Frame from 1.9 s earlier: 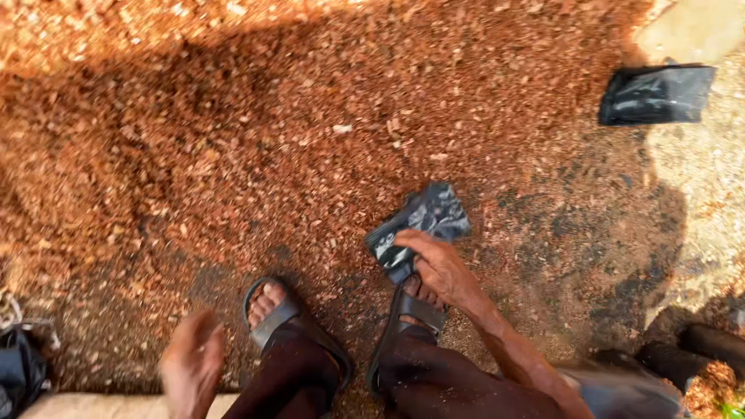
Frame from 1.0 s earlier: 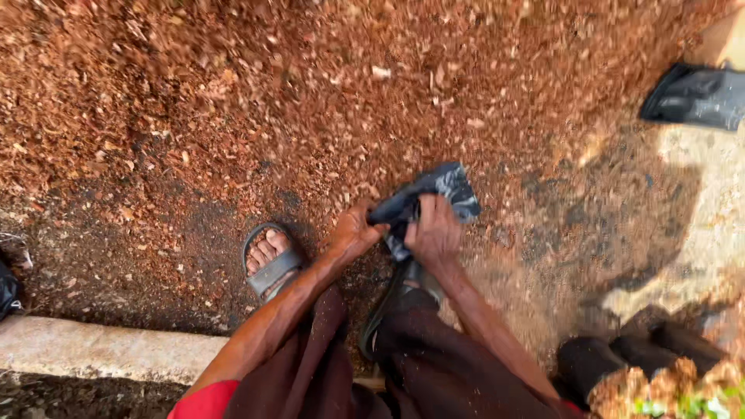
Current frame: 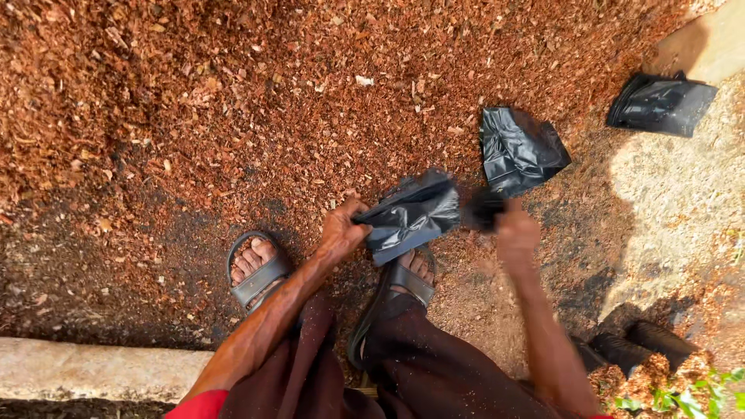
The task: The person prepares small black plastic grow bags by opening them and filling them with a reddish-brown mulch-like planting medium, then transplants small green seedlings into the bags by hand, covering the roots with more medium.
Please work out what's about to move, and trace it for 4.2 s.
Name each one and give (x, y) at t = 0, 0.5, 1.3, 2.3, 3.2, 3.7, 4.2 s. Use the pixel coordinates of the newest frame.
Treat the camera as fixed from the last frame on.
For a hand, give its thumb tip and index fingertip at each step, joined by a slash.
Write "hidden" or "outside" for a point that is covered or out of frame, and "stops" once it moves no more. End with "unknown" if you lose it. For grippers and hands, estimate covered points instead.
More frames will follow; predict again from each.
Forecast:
black plastic grow bag: (520, 149) (520, 149) (520, 149) (454, 163) (329, 203) (358, 207) (320, 217)
stack of flat black grow bags: (411, 215) (432, 199) (454, 200) (450, 226) stops
small flat black grow bag: (483, 209) (543, 223) stops
left hand: (372, 229)/(371, 215) (404, 230)/(400, 223) (434, 228)/(435, 227) (397, 201)/(382, 172) (306, 218)/(308, 205) (304, 241)/(331, 203) (267, 250)/(285, 211)
right hand: (504, 229)/(507, 222) (406, 237)/(419, 222) (424, 238)/(431, 224) (478, 166)/(473, 168) (365, 236)/(342, 228) (345, 251)/(323, 241) (652, 13)/outside

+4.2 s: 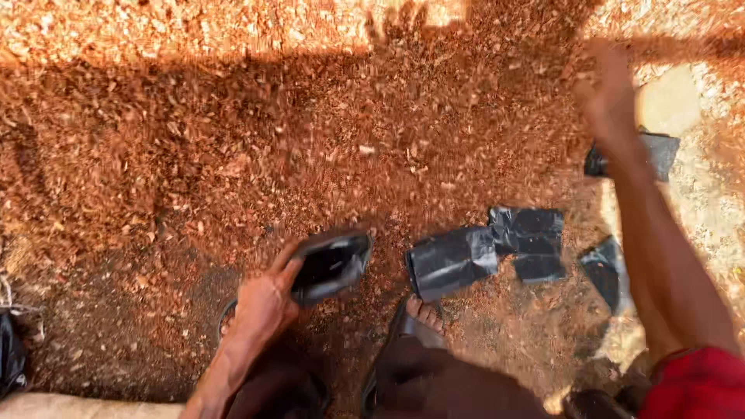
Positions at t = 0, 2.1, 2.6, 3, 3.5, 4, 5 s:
black plastic grow bag: (331, 267) (307, 281) (311, 279) (306, 277) (299, 281) (299, 273) (293, 288)
left hand: (284, 298)/(300, 262) (285, 313)/(285, 259) (294, 301)/(288, 252) (304, 302)/(284, 249) (285, 303)/(287, 254) (289, 289)/(291, 247) (277, 307)/(273, 250)

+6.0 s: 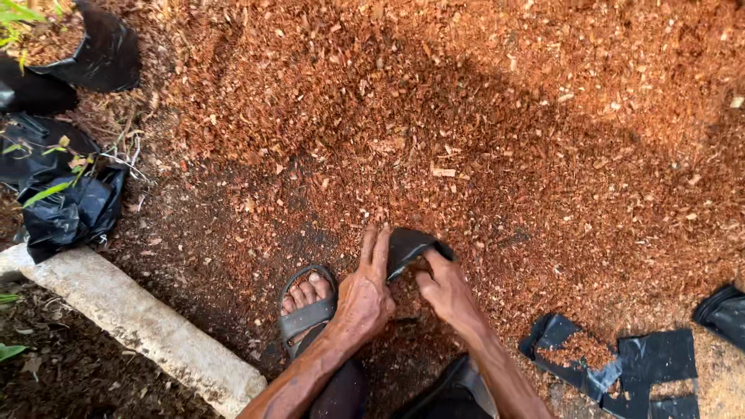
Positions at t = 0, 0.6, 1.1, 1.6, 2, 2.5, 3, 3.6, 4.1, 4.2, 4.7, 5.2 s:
black plastic grow bag: (410, 274) (412, 274) (402, 264) (388, 260) stops
broad-leaved green seedling: hidden hidden hidden hidden outside outside (10, 339) (402, 311) (428, 318) (418, 306) (412, 283) (410, 300)
long-stemmed green seedling: hidden hidden hidden hidden hidden hidden outside (460, 244) (456, 279) (485, 243) (579, 224) (579, 224)
small green seedling: hidden hidden hidden hidden hidden hidden hidden (425, 260) (555, 250) (588, 247) (647, 249) (647, 249)
left hand: (378, 300)/(388, 229) (371, 289)/(385, 230) (367, 286)/(372, 214) (315, 256)/(330, 263) (57, 349)/(39, 328) (46, 289)/(36, 292) (60, 334)/(19, 313) (425, 322)/(436, 301) (443, 329)/(450, 315) (435, 327)/(443, 297) (413, 292)/(423, 284) (385, 305)/(416, 289)
right hand: (419, 288)/(411, 261) (404, 331)/(402, 320) (408, 277)/(407, 243) (406, 306)/(374, 282) (438, 304)/(419, 279) (450, 306)/(434, 286) (430, 300)/(409, 280) (458, 283)/(436, 269) (535, 280)/(548, 257) (563, 279)/(580, 262) (579, 305)/(582, 277) (564, 303)/(552, 276)

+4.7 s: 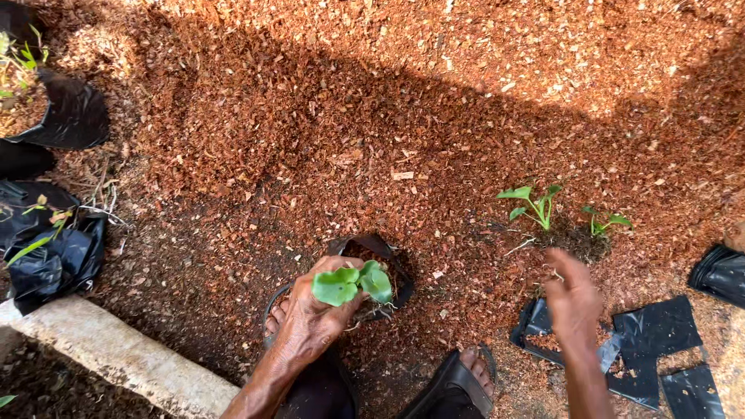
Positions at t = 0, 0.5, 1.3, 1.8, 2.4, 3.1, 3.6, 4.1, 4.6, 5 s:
black plastic grow bag: (372, 265) (372, 265) (372, 265) (372, 265) (372, 265) (372, 265) (370, 272) (375, 271) (354, 272) (354, 272)
broad-leaved green seedling: (354, 286) (368, 302) (411, 258) (410, 274) (412, 305) (360, 298) (225, 260) (209, 257) (342, 272) (351, 311)
long-stemmed green seedling: (536, 209) (536, 209) (430, 226) (408, 227) (389, 241) (553, 203) (564, 184) stops
small green seedling: (602, 223) (602, 223) (478, 257) hidden hidden hidden hidden hidden hidden hidden
left hand: (363, 296)/(371, 286) (350, 313)/(375, 293) (425, 292)/(432, 280) (415, 303)/(419, 293) (415, 322)/(400, 339) (373, 326)/(374, 329) (273, 290)/(276, 293) (313, 285)/(312, 288) (373, 282)/(381, 273) (375, 310)/(384, 302)
right hand: (548, 287)/(548, 259) (531, 287)/(517, 262) (492, 290)/(490, 268) (438, 312)/(426, 276) (421, 276)/(405, 263) (542, 233)/(532, 230) (396, 290)/(384, 269) (380, 305)/(384, 303) (417, 266)/(402, 241) (392, 298)/(376, 272)

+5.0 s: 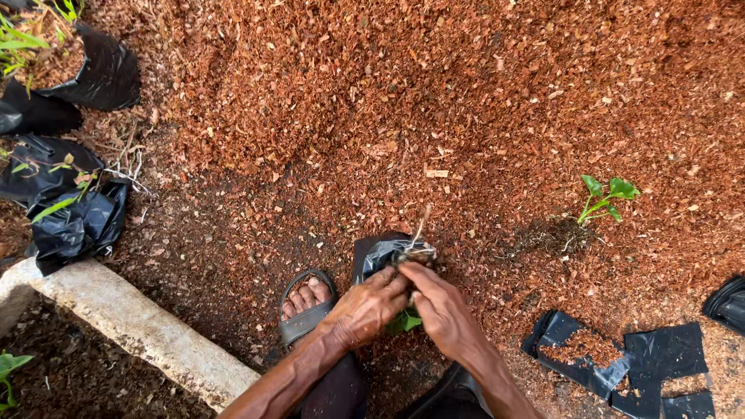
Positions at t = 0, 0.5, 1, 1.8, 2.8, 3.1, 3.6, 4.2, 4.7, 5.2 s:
black plastic grow bag: (390, 265) (391, 265) (392, 270) (388, 262) (386, 262) (397, 260) (402, 228) (405, 244) (399, 235) (401, 253)
broad-leaved green seedling: (404, 314) (395, 298) (385, 273) stops
left hand: (396, 310)/(406, 302) (369, 308)/(400, 286) (373, 250)/(383, 245) (367, 265)/(384, 235) (380, 250)/(392, 221) (374, 248)/(398, 219) (371, 228)/(381, 215) (383, 227)/(395, 206) (364, 245)/(386, 218) (364, 258)/(380, 232)
right hand: (418, 300)/(403, 272) (439, 275)/(428, 253) (432, 275)/(399, 246) (403, 273)/(415, 237) (449, 280)/(433, 261) (412, 298)/(406, 260) (567, 113)/(595, 67) (456, 246)/(447, 235) (439, 250)/(429, 245) (440, 296)/(430, 265)

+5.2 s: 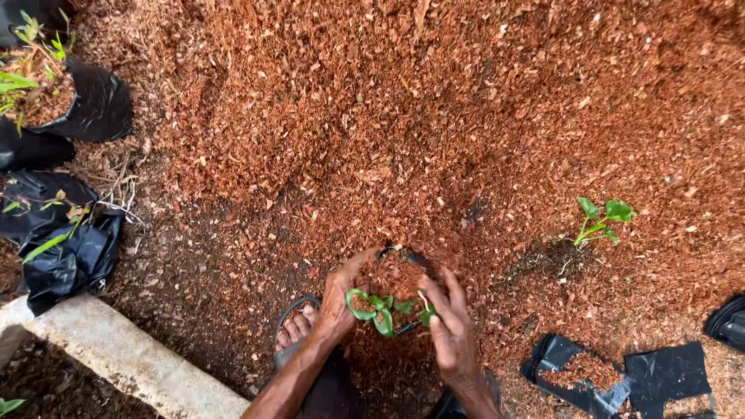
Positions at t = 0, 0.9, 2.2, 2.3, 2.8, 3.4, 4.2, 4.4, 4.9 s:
black plastic grow bag: (393, 287) (403, 291) (397, 293) (398, 298) (401, 292) (395, 292) (409, 294) (404, 291) (399, 297)
left hand: (358, 284)/(374, 256) (388, 292)/(403, 251) (363, 271)/(374, 262) (355, 273)/(367, 262) (364, 290)/(386, 264) (378, 275)/(394, 262) (386, 274)/(396, 255) (374, 292)/(386, 269) (378, 280)/(379, 279)
right hand: (436, 323)/(426, 291) (433, 313)/(421, 288) (443, 302)/(425, 288) (466, 303)/(449, 277) (429, 335)/(416, 301) (421, 325)/(401, 294) (439, 330)/(446, 296) (442, 319)/(436, 293) (426, 309)/(400, 292)

